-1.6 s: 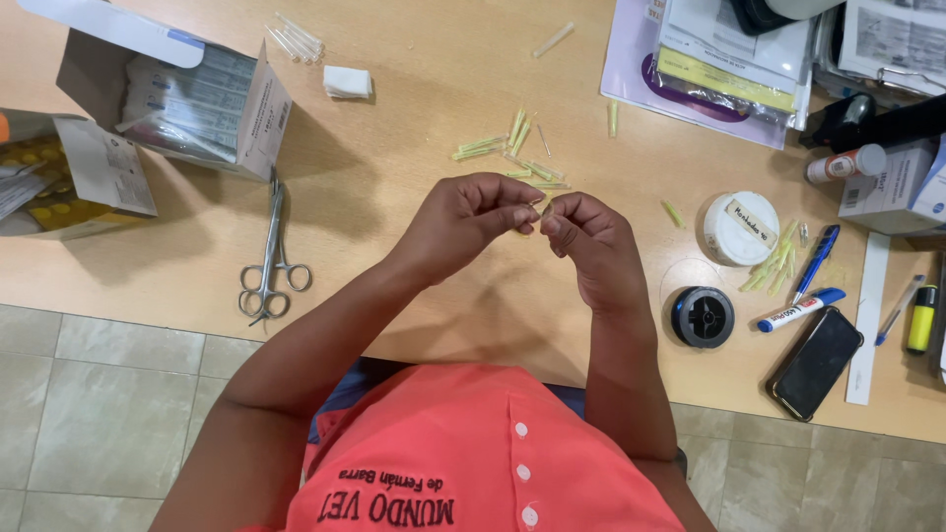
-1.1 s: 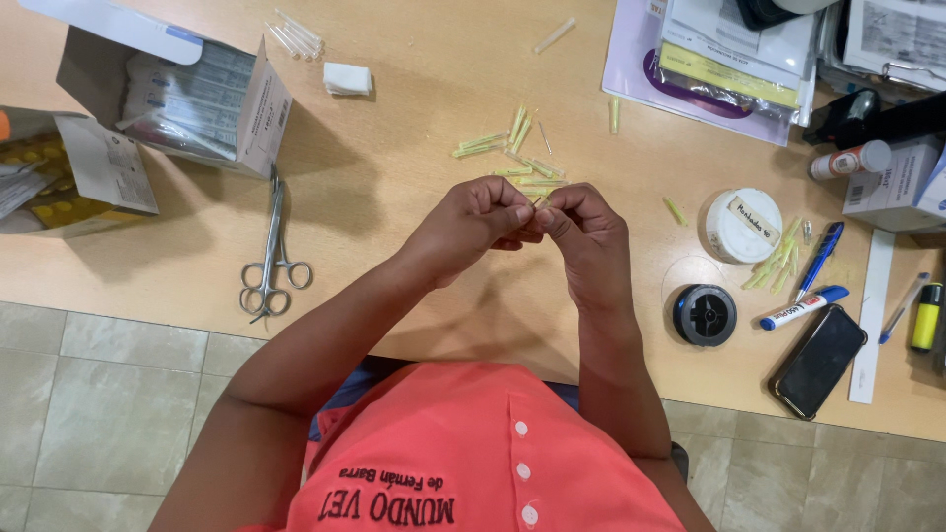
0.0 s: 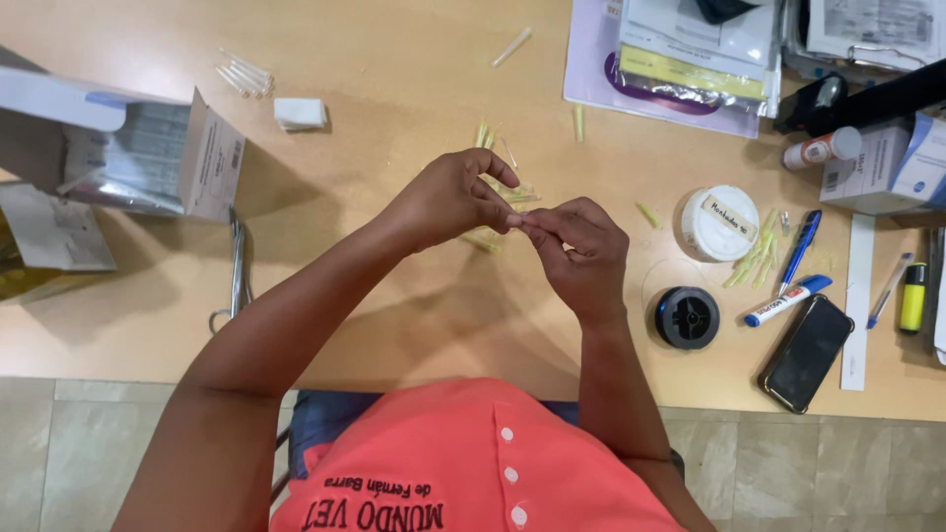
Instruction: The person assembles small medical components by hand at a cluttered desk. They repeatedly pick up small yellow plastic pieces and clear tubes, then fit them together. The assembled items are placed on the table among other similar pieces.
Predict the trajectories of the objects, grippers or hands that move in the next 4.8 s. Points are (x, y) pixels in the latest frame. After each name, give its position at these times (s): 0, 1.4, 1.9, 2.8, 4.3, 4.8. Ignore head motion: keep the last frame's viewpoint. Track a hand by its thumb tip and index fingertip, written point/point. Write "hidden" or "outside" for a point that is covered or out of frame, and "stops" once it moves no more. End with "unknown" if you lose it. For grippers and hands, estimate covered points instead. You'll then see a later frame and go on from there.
yellow needle piece with clear tube: (519, 219) (544, 264) (548, 286) (525, 294) (530, 299) (524, 294)
left hand: (509, 225)/(517, 189) (525, 266)/(545, 264) (528, 286)/(551, 279) (522, 303)/(530, 294) (520, 296)/(532, 281) (514, 303)/(534, 289)
right hand: (525, 221)/(525, 215) (564, 255)/(568, 260) (569, 278)/(572, 288) (550, 291)/(548, 298) (516, 312)/(545, 271) (543, 299)/(553, 290)

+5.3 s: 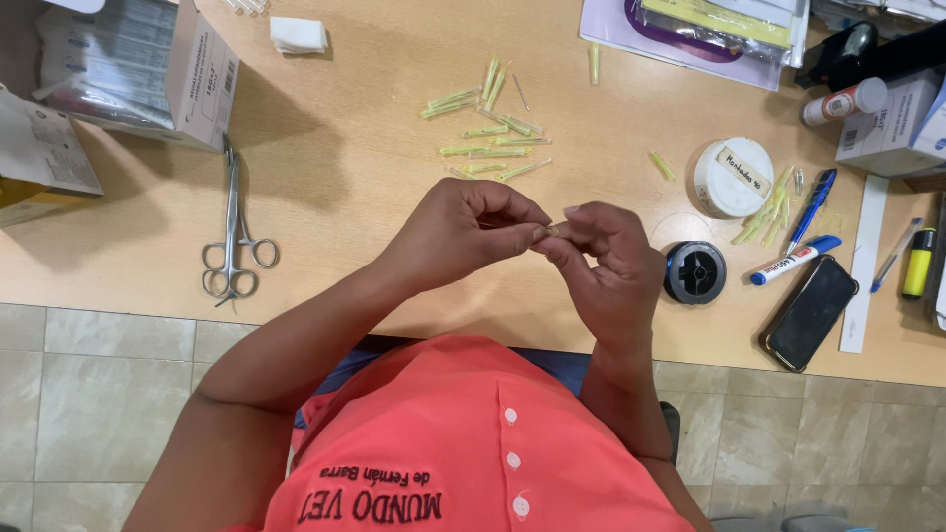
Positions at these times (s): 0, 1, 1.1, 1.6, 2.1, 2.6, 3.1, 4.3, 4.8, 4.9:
yellow needle piece with clear tube: (547, 229) (547, 222) (545, 223) (537, 219) (528, 216) (531, 211) (526, 209) stops
left hand: (540, 235)/(547, 226) (539, 230)/(555, 220) (537, 237)/(551, 220) (528, 226)/(545, 217) (529, 224)/(555, 199) (536, 223)/(523, 228) (541, 219)/(526, 207) (527, 199)/(526, 213) (525, 208)/(529, 200) (518, 214)/(524, 196)
right hand: (549, 239)/(574, 209) (543, 216)/(551, 226) (543, 217)/(550, 224) (520, 231)/(525, 213) (531, 217)/(536, 212) (536, 206)/(545, 198) (542, 203)/(550, 195) (527, 216)/(539, 192) (540, 196)/(541, 201) (551, 196)/(551, 204)

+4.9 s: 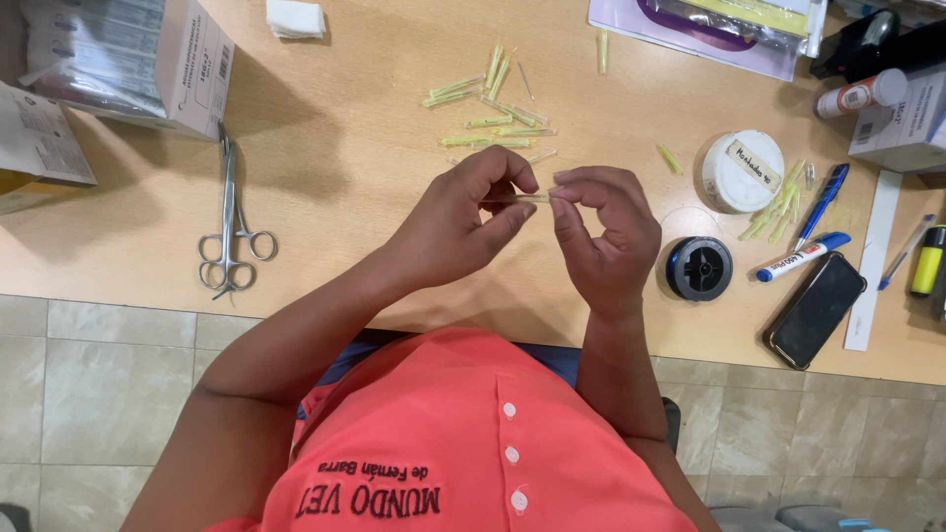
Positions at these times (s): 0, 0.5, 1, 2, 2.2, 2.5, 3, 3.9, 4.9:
yellow needle piece with clear tube: (532, 197) (538, 194) (541, 199) (548, 205) (532, 203) (509, 200) (522, 208) (543, 221) hidden
left hand: (524, 206)/(530, 188) (520, 192)/(527, 188) (526, 198)/(532, 193) (549, 218)/(547, 215) (545, 209)/(547, 213) (533, 213)/(534, 207) (528, 220)/(532, 212) (542, 234)/(540, 224) (537, 239)/(544, 233)
right hand: (558, 188)/(558, 196) (570, 194)/(571, 204) (556, 197)/(563, 201) (566, 220)/(556, 203) (552, 240)/(596, 228) (559, 245)/(591, 207) (538, 244)/(560, 201) (539, 235)/(551, 218) (550, 237)/(568, 206)

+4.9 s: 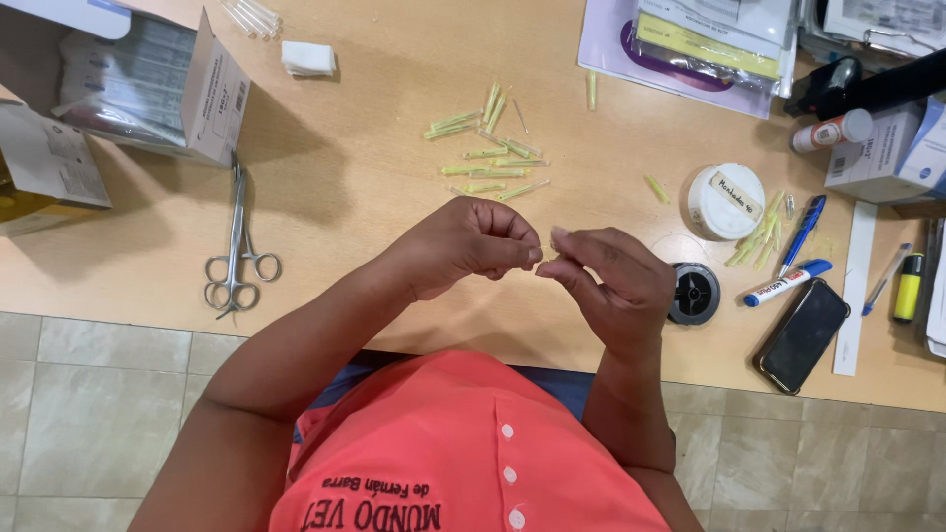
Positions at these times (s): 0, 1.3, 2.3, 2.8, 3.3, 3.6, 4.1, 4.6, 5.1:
yellow needle piece with clear tube: hidden hidden (539, 250) (542, 238) (538, 248) (539, 256) (548, 262) (775, 266) hidden
left hand: (530, 263)/(537, 258) (538, 253)/(541, 250) (534, 251)/(544, 222) (535, 245)/(527, 214) (530, 252)/(515, 228) (532, 258)/(521, 235) (543, 272)/(537, 240) (490, 228)/(483, 221) (460, 184)/(443, 154)
right hand: (542, 262)/(558, 232) (543, 257)/(567, 227) (552, 251)/(556, 255) (547, 237)/(559, 233) (549, 255)/(559, 241) (547, 263)/(548, 253) (560, 265)/(567, 260) (772, 283)/(779, 279) (719, 241)/(720, 224)

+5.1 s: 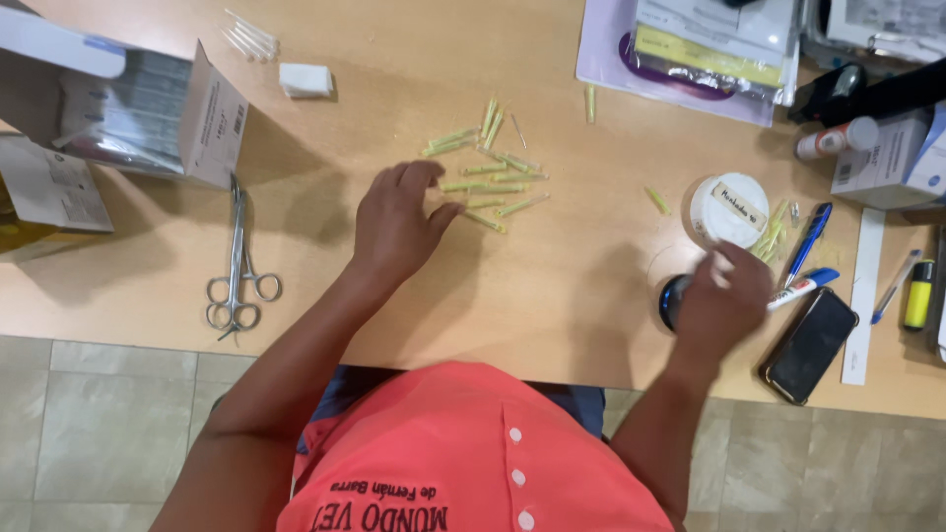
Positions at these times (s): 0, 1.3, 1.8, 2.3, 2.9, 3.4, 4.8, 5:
yellow needle piece with clear tube: (485, 222) (502, 256) (508, 263) (511, 268) (581, 266) (726, 269) (739, 271) (739, 271)
yellow needle piece with clear tube: (522, 205) (522, 205) (522, 205) (522, 205) (522, 205) hidden (546, 245) (549, 248)
left hand: (457, 207)/(440, 177) (480, 239)/(486, 244) (496, 263)/(482, 279) (500, 267)/(490, 285) (539, 292)/(541, 251) (493, 217)/(512, 216) (533, 248)/(534, 234) (535, 256)/(530, 239)
right hand: (720, 259)/(720, 242) (519, 262)/(534, 243) (544, 257)/(546, 254) (545, 263)/(549, 262) (609, 265)/(620, 273) (746, 273)/(741, 266) (599, 262)/(597, 262) (600, 277)/(606, 263)

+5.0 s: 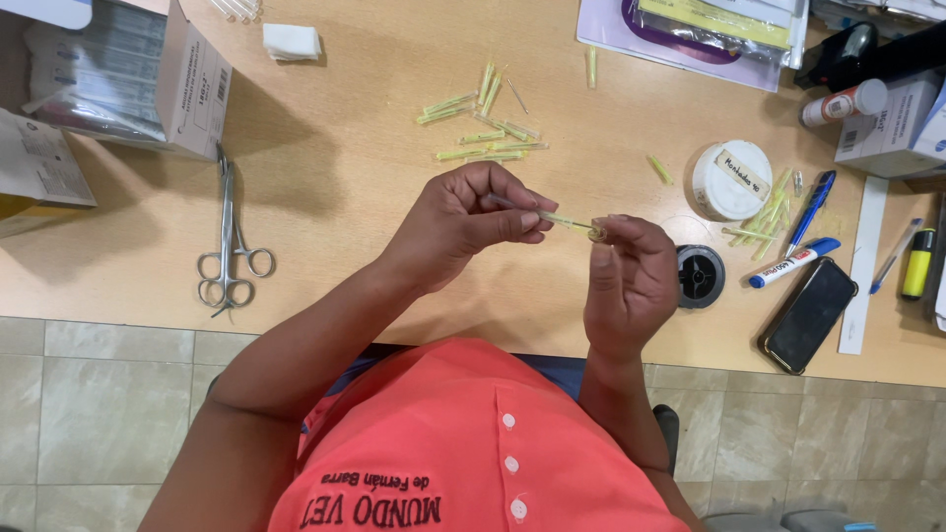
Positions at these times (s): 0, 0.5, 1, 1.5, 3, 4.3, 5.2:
yellow needle piece with clear tube: (457, 154) (457, 154) (457, 154) (457, 154) (518, 167) (533, 205) (531, 213)
left hand: (537, 221)/(532, 204) (539, 228)/(528, 215) (539, 231)/(532, 219) (539, 241)/(540, 233) (496, 175)/(496, 172) (481, 179)/(457, 137) (502, 208)/(506, 201)
right hand: (604, 242)/(609, 228) (600, 238)/(622, 233) (600, 236)/(622, 233) (581, 239)/(589, 230) (531, 200)/(541, 176) (551, 214)/(554, 208) (549, 223)/(563, 227)

